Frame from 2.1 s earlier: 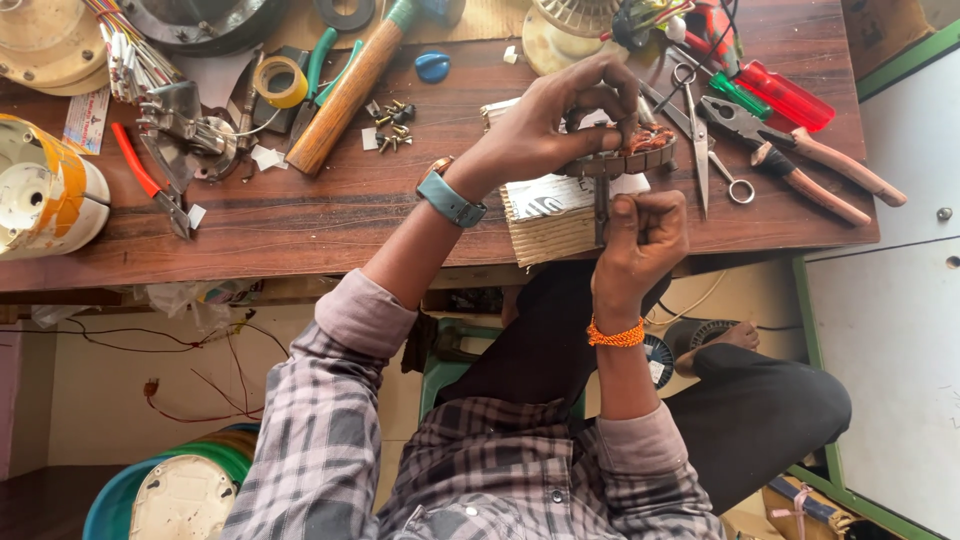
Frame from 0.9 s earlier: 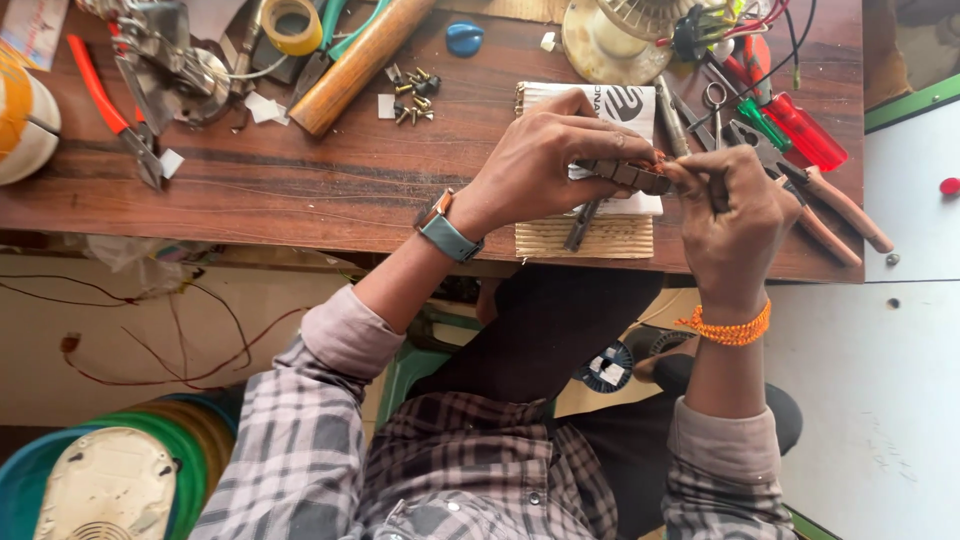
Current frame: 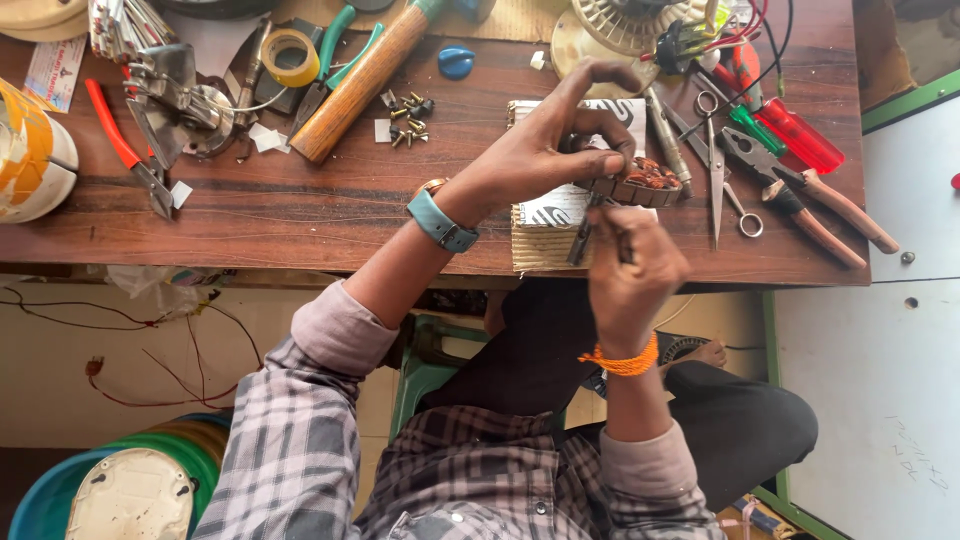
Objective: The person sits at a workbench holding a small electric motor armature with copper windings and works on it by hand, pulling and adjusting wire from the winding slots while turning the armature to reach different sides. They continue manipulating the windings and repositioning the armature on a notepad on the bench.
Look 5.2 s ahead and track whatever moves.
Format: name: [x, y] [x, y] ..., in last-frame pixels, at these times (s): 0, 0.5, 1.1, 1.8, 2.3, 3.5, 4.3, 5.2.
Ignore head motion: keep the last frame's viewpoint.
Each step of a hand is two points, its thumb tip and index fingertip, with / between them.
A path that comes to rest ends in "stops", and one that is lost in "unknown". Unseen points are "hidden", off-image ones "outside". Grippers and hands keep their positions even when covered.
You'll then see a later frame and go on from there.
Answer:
motor armature with copper windings: [627, 183] [634, 205] [630, 188] [635, 183] [637, 203] [616, 184] [625, 193] [617, 204]
left hand: [620, 173]/[633, 87] [645, 229]/[660, 186] [651, 159]/[615, 31] [624, 164]/[636, 61] [638, 228]/[668, 181] [639, 175]/[636, 45] [621, 228]/[646, 161] [635, 182]/[621, 54]
right hand: [593, 207]/[604, 209] [675, 231]/[686, 240] [653, 143]/[670, 143] [605, 212]/[614, 210] [672, 245]/[675, 254] [639, 176]/[660, 181] [590, 244]/[598, 248] [647, 165]/[666, 164]

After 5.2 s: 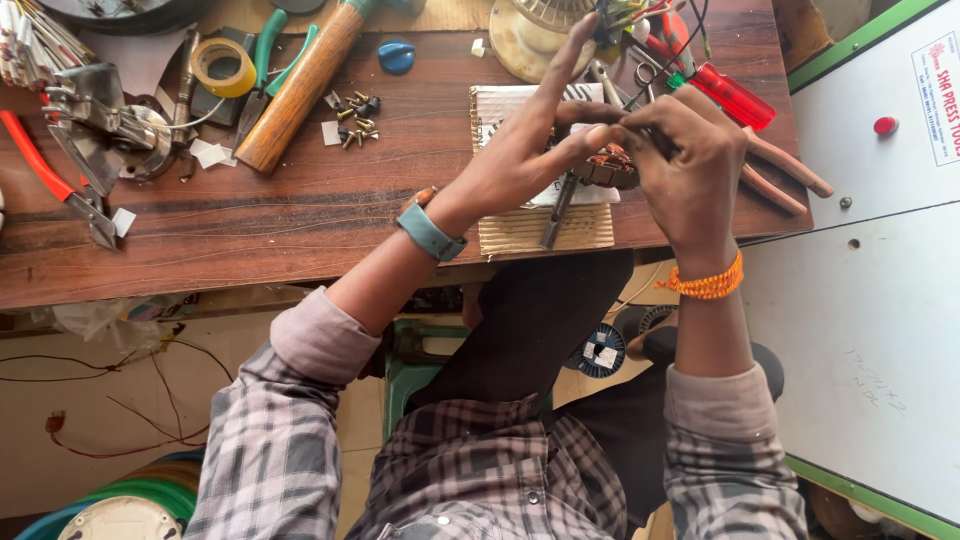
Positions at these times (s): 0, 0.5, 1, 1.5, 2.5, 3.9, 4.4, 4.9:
motor armature with copper windings: [591, 165] [604, 155] [599, 161] [603, 180] [612, 161] [602, 173] [598, 161] [601, 150]
left hand: [606, 140]/[578, 17] [594, 140]/[602, 22] [600, 200]/[615, 126] [610, 205]/[623, 162] [611, 154]/[642, 82] [596, 197]/[625, 145] [610, 143]/[588, 19] [587, 147]/[596, 83]
right hand: [615, 123]/[632, 120] [595, 170]/[612, 171] [567, 217]/[574, 215] [654, 182]/[669, 192] [617, 185]/[631, 193] [633, 137]/[644, 142] [616, 105]/[630, 103] [578, 192]/[591, 195]

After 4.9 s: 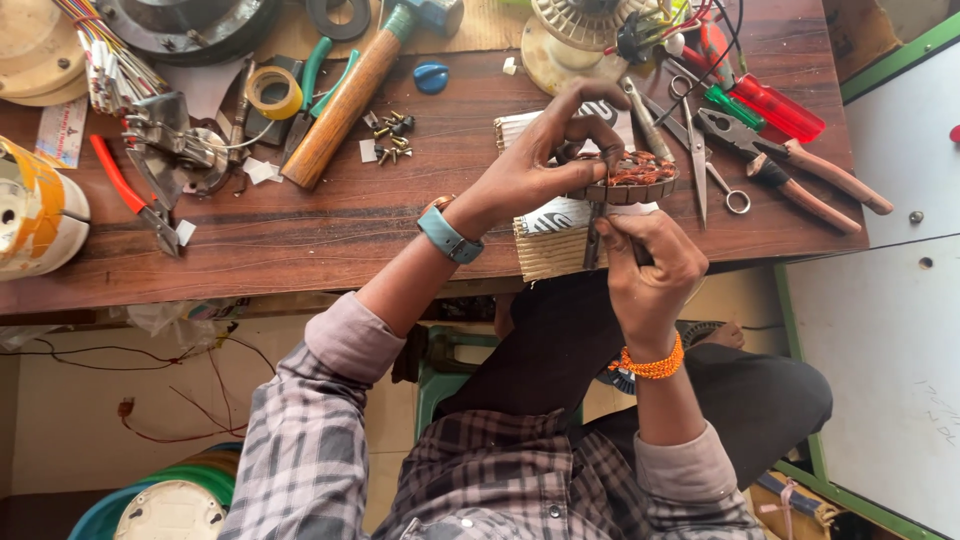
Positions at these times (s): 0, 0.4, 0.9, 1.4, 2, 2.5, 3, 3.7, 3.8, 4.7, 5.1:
motor armature with copper windings: [622, 177] [626, 187] [633, 194] [619, 190] [627, 175] [638, 187] [651, 195] [628, 203] [621, 200] [630, 199] [635, 204]
left hand: [607, 174]/[617, 110] [626, 224]/[640, 174] [629, 219]/[647, 178] [619, 216]/[640, 161] [626, 171]/[630, 54] [668, 169]/[654, 33] [655, 202]/[669, 165] [608, 230]/[638, 185] [608, 229]/[637, 183] [627, 195]/[650, 157] [632, 250]/[655, 169]
right hand: [598, 219]/[611, 223] [596, 239]/[604, 240] [687, 210]/[701, 216] [656, 158]/[676, 160] [661, 112]/[677, 106] [673, 123]/[695, 123] [637, 231]/[648, 235] [679, 215]/[688, 222] [671, 202]/[683, 206] [623, 221]/[645, 227] [620, 249]/[627, 250]

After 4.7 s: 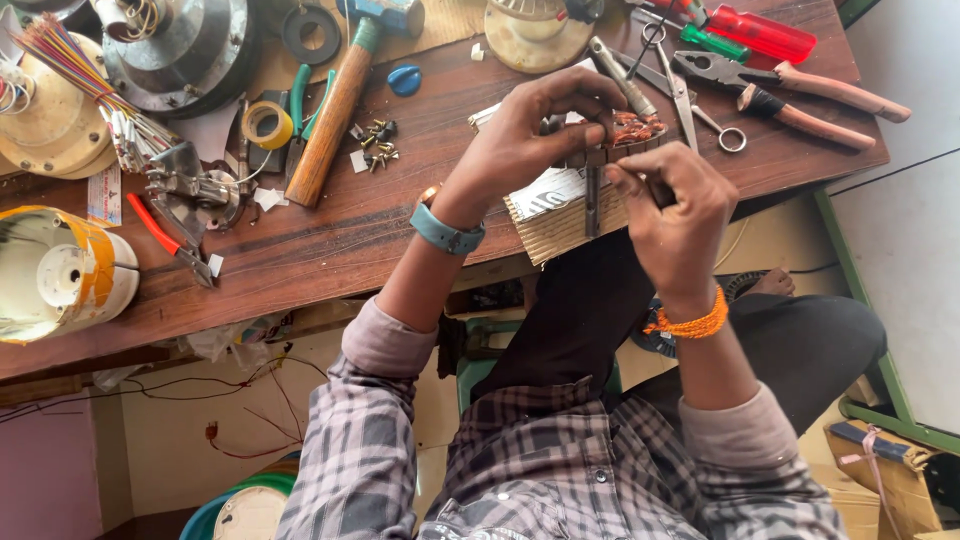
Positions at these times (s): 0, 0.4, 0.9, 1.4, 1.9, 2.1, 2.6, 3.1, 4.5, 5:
left hand: [608, 139]/[623, 99] [624, 191]/[629, 108] [612, 176]/[628, 125] [617, 138]/[572, 26] [618, 133]/[601, 39] [601, 140]/[582, 66] [637, 169]/[640, 111] [626, 173]/[625, 128] [611, 177]/[615, 112] [627, 170]/[637, 125]
right hand: [609, 164]/[629, 165] [619, 195]/[625, 194] [672, 144]/[692, 148] [619, 100]/[628, 89] [613, 159]/[628, 161] [607, 170]/[616, 174] [657, 198]/[668, 201] [669, 124]/[685, 134] [604, 190]/[608, 189] [677, 150]/[691, 158]

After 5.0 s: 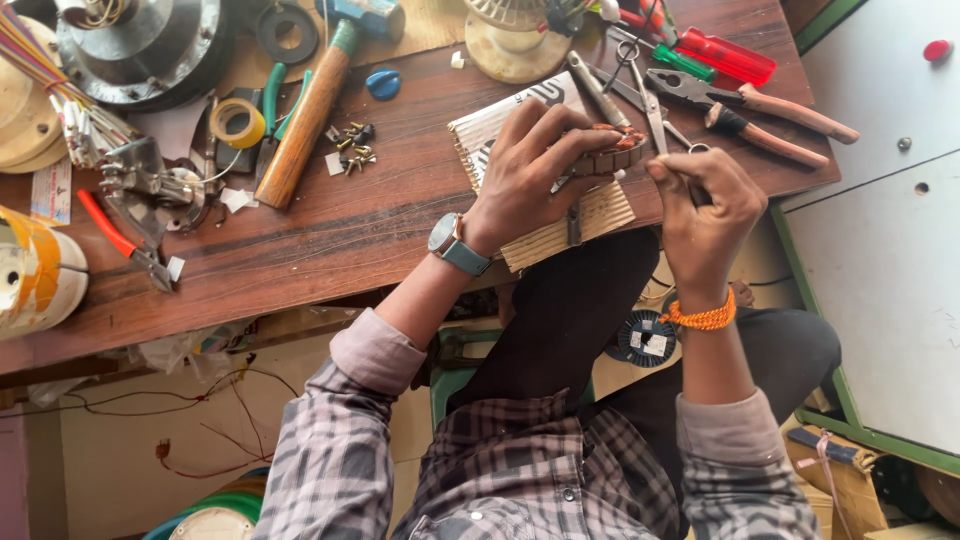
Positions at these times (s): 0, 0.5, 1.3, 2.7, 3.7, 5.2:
motor armature with copper windings: [597, 156] [576, 139] [582, 140] [602, 139] [599, 142] [585, 153]
left hand: [603, 178]/[613, 131] [597, 170]/[553, 52] [561, 141]/[544, 51] [593, 131]/[607, 122] [615, 178]/[591, 135] [610, 145]/[594, 18]
right hand: [652, 159]/[666, 167] [602, 98]/[620, 97] [562, 180]/[573, 173] [573, 188]/[574, 193] [592, 200]/[590, 199] [601, 119]/[615, 113]

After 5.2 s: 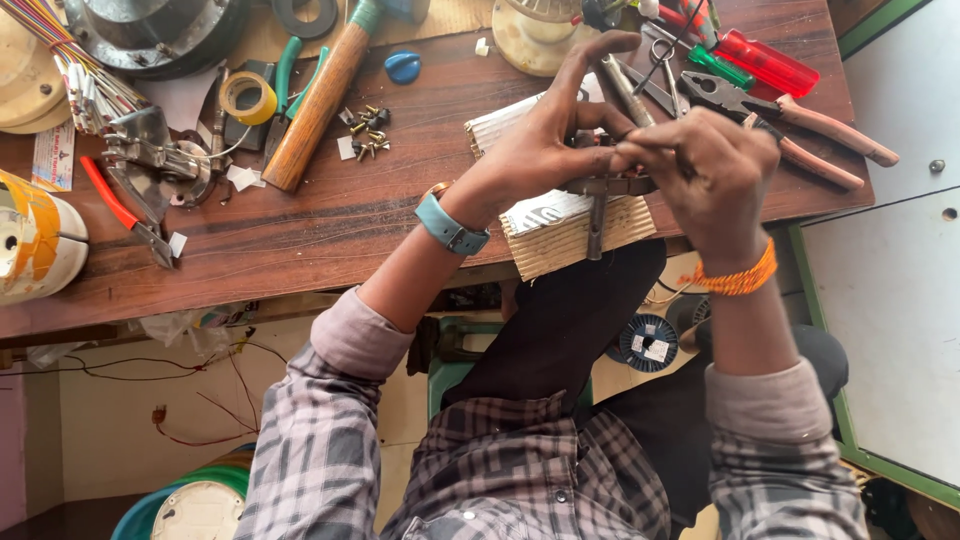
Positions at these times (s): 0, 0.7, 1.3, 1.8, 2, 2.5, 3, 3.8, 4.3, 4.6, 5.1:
motor armature with copper windings: [603, 174] [606, 147] [581, 141] [592, 147] [565, 155] [568, 148] [572, 144] [575, 130] [551, 137] [540, 137] [571, 151]
white printed corrugated cardboard pad: [558, 189] [541, 175] [540, 163] [543, 153] stops
left hand: [631, 169]/[626, 30] [596, 142]/[585, 41] [555, 151]/[553, 51] [595, 176]/[603, 130] [558, 175]/[580, 132] [559, 170]/[570, 124] [577, 171]/[579, 111] [569, 121]/[547, 15] [515, 132]/[504, 41] [548, 156]/[538, 63] [558, 173]/[569, 129]
right hand: [623, 140]/[640, 135] [622, 137]/[638, 150] [570, 192]/[586, 195] [589, 190]/[602, 200] [595, 202]/[604, 204] [638, 146]/[654, 144] [606, 93]/[614, 94] [563, 152]/[578, 148] [521, 185]/[529, 186] [539, 198]/[545, 196] [605, 167]/[623, 175]

